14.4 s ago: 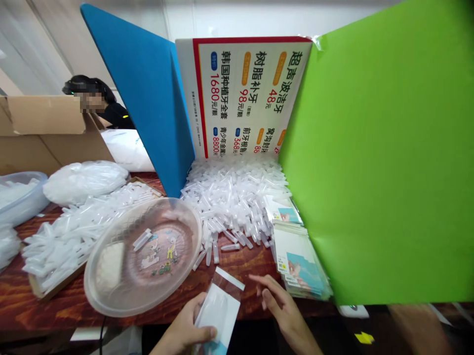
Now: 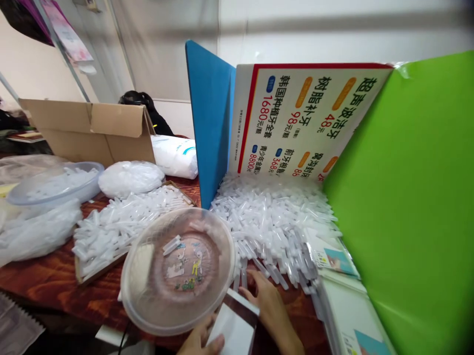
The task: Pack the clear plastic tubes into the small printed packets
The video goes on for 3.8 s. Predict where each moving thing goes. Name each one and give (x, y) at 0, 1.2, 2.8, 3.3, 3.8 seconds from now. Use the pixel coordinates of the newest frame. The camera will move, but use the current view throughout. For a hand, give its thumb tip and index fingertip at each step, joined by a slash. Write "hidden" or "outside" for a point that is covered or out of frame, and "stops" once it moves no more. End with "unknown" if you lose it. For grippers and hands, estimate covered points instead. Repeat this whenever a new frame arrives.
small printed packet: (233, 327) (217, 347) hidden hidden outside
clear plastic tube: hidden (251, 304) hidden hidden (266, 296)
left hand: (221, 338)/(232, 329) (201, 346)/(214, 336) unknown
right hand: (244, 288)/(243, 274) (265, 303)/(257, 302) (172, 256)/(166, 258) (170, 250)/(165, 252) (263, 285)/(266, 274)

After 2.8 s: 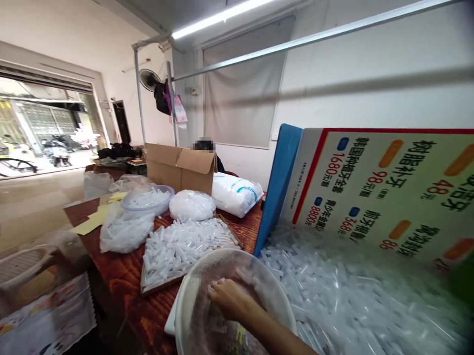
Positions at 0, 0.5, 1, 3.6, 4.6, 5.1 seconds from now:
right hand: (221, 299)/(214, 298) (218, 290)/(213, 290) outside unknown

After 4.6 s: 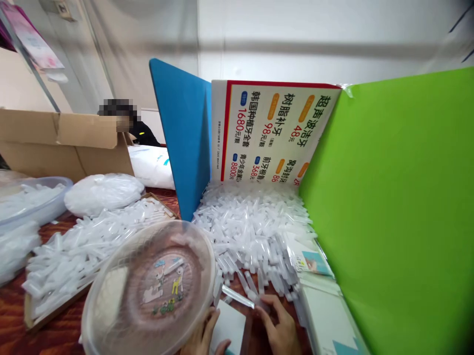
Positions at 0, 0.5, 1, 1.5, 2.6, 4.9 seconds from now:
small printed packet: (229, 326) (239, 337) (225, 334) (227, 340) outside outside
clear plastic tube: (259, 303) (244, 324) (239, 310) hidden hidden hidden
clear plastic tube: hidden hidden hidden (267, 308) (233, 343) hidden
left hand: (223, 333)/(217, 311) (238, 319)/(246, 318) (218, 332)/(211, 309) (215, 351)/(213, 324) (223, 345)/outside (195, 351)/(197, 338)
right hand: (257, 304)/(259, 302) (251, 327)/(246, 332) (247, 313)/(240, 308) (271, 308)/(273, 307) (244, 331)/(243, 332) (151, 271)/(156, 274)

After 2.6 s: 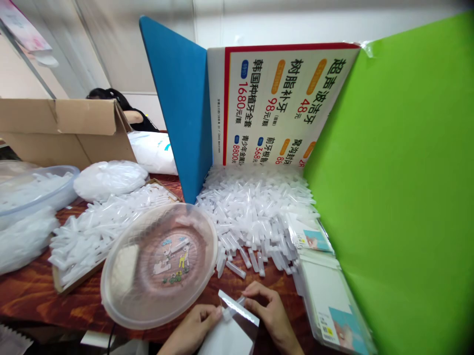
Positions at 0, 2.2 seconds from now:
small printed packet: (231, 332) (205, 319)
left hand: (225, 308)/(218, 332) (200, 312)/(202, 302)
right hand: (244, 297)/(243, 298) (158, 248)/(162, 250)

